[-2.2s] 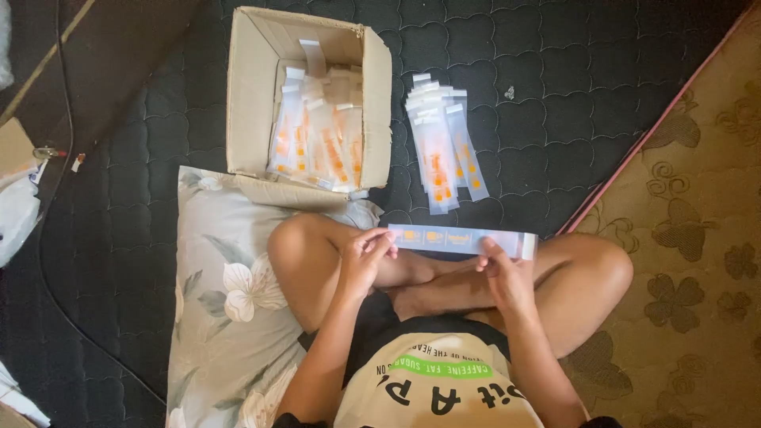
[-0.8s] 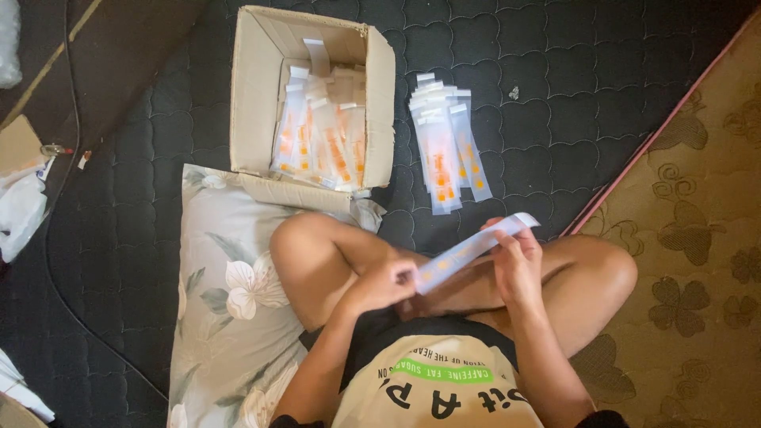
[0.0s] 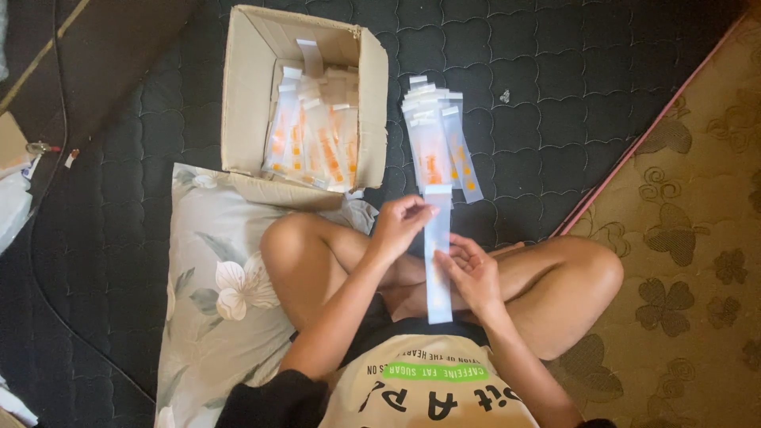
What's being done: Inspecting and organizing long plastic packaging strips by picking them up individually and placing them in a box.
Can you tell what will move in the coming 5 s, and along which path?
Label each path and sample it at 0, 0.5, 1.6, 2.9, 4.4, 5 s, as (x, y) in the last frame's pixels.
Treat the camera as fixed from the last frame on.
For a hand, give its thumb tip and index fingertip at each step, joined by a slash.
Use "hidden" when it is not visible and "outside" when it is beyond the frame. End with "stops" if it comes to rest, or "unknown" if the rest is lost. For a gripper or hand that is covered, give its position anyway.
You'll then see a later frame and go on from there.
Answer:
translucent plastic strip with orange print: (439, 253) (432, 233) (425, 227) (431, 233) (448, 255) (441, 244)
left hand: (436, 211)/(434, 214) (431, 192)/(431, 193) (414, 190)/(414, 192) (388, 231)/(384, 231) (412, 289)/(423, 269) (435, 218)/(435, 215)
right hand: (437, 258)/(445, 237) (425, 293)/(434, 267) (444, 284)/(448, 275) (487, 237)/(493, 235) (469, 234)/(475, 219) (440, 259)/(448, 241)

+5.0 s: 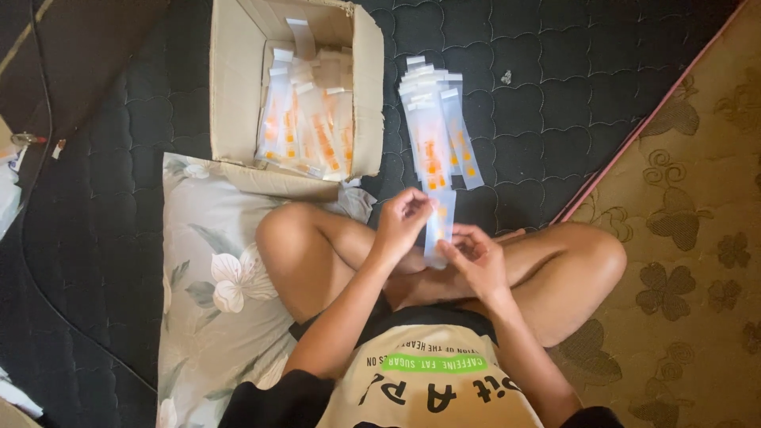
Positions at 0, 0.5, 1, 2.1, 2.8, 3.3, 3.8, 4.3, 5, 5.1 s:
translucent plastic strip with orange print: (439, 232) (435, 239) (433, 238) (453, 260) (439, 239) (433, 220) (432, 217) (442, 177) (439, 154) (439, 148)
left hand: (433, 205)/(432, 203) (431, 184)/(431, 181) (430, 181)/(430, 180) (433, 236)/(431, 219) (437, 199)/(432, 201) (431, 180)/(427, 180) (428, 178)/(424, 178) (436, 147)/(434, 145) (449, 133)/(431, 119) (453, 142)/(445, 132)
right hand: (438, 248)/(446, 228) (432, 283)/(436, 265) (431, 279)/(434, 266) (462, 253)/(457, 247) (444, 254)/(436, 253) (435, 280)/(427, 280) (433, 278)/(428, 279) (450, 227)/(450, 221) (446, 206)/(454, 184) (450, 201)/(461, 180)

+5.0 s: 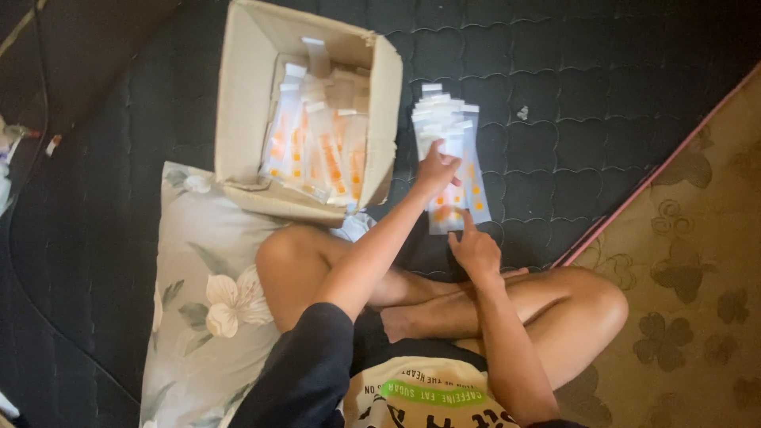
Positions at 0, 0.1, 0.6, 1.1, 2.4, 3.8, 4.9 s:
translucent plastic strip with orange print: hidden hidden hidden (340, 131) (426, 294) (431, 270) (441, 261)
left hand: (461, 161)/(443, 143) (464, 171)/(457, 159) (314, 128)/(315, 128) (323, 145)/(326, 147) (415, 279)/(417, 266) (378, 258)/(382, 256) (385, 251)/(384, 247)
right hand: (451, 236)/(461, 213) (457, 231)/(470, 210) (323, 158)/(325, 148) (336, 157)/(340, 150) (449, 309)/(440, 294) (486, 280)/(490, 270) (504, 273)/(504, 265)

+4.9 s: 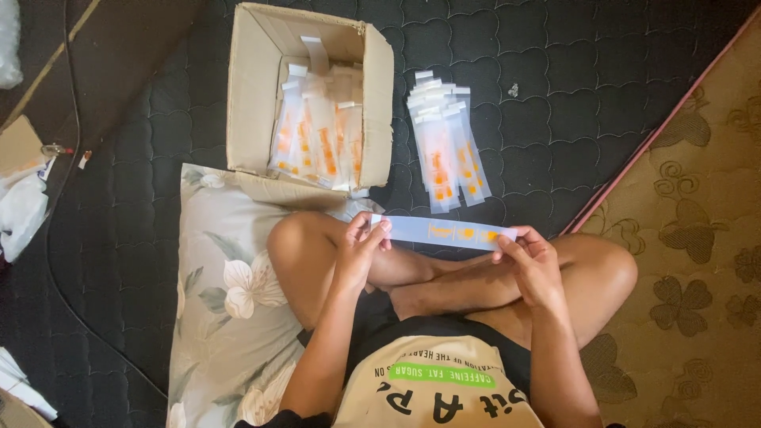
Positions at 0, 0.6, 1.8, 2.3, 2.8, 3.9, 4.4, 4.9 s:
translucent plastic strip with orange print: (444, 232) (469, 250) (439, 253) (435, 245) (431, 244) (468, 226) (468, 249) (452, 223)
left hand: (388, 224)/(388, 221) (417, 290)/(423, 280) (437, 197)/(439, 194) (431, 187)/(433, 184) (427, 184)/(429, 182) (399, 231)/(398, 231) (411, 241)/(413, 239) (379, 219)/(383, 218)
right hand: (505, 239)/(505, 233) (501, 225)/(502, 216) (437, 287)/(440, 262) (435, 278)/(437, 252) (431, 277)/(436, 249) (496, 229)/(500, 224) (428, 240)/(432, 234) (488, 226)/(494, 223)

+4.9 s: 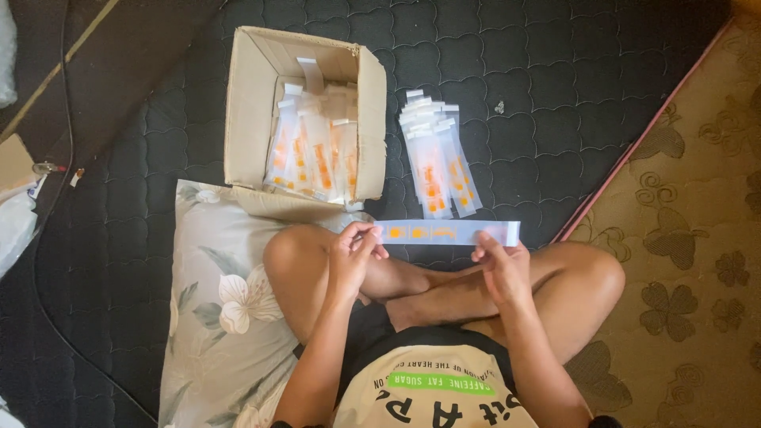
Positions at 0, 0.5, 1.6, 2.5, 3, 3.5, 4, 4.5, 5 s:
translucent plastic strip with orange print: (447, 233) (451, 232) (469, 241) (431, 238) (431, 239) (431, 234) (427, 243) (446, 259) (444, 282)
left hand: (376, 231)/(380, 229) (379, 229)/(380, 225) (408, 273)/(410, 267) (421, 196)/(421, 196) (421, 197)/(422, 195) (423, 194)/(424, 191) (412, 202)/(412, 201) (417, 262)/(416, 265) (434, 253)/(433, 243)
right hand: (482, 236)/(488, 233) (487, 236)/(492, 233) (499, 225)/(504, 219) (431, 273)/(438, 257) (433, 294)/(436, 278) (429, 297)/(432, 284) (438, 300)/(438, 297) (467, 260)/(456, 265) (462, 253)/(440, 253)

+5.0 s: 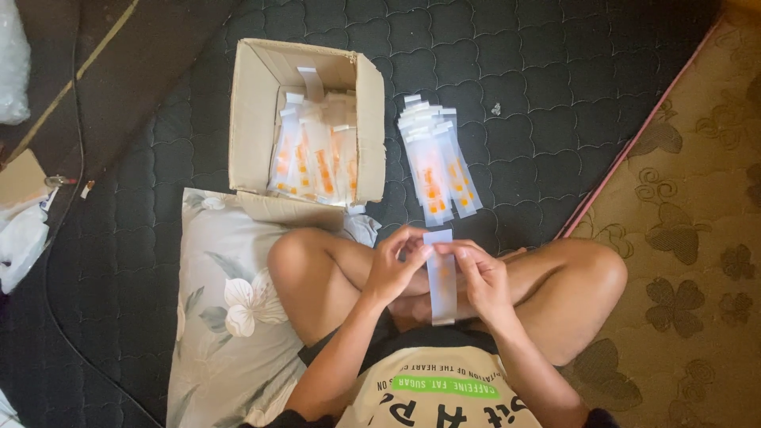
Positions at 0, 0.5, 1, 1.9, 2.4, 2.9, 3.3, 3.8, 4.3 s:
translucent plastic strip with orange print: (441, 277) (430, 263) (428, 258) (428, 251) (447, 232) (463, 249) (448, 234) stops
left hand: (431, 249)/(429, 240) (429, 207)/(429, 207) (427, 199)/(432, 198) (403, 196)/(404, 194) (384, 235)/(385, 231) (406, 246)/(405, 242) (384, 233)/(384, 230) (383, 235)/(379, 231) (383, 239)/(379, 235)
right hand: (458, 248)/(437, 248) (442, 268)/(428, 265) (436, 301)/(422, 298) (448, 296)/(448, 287) (471, 250)/(471, 240) (432, 245)/(443, 242) (468, 236)/(475, 244) (474, 238)/(478, 243) (475, 239)/(480, 239)

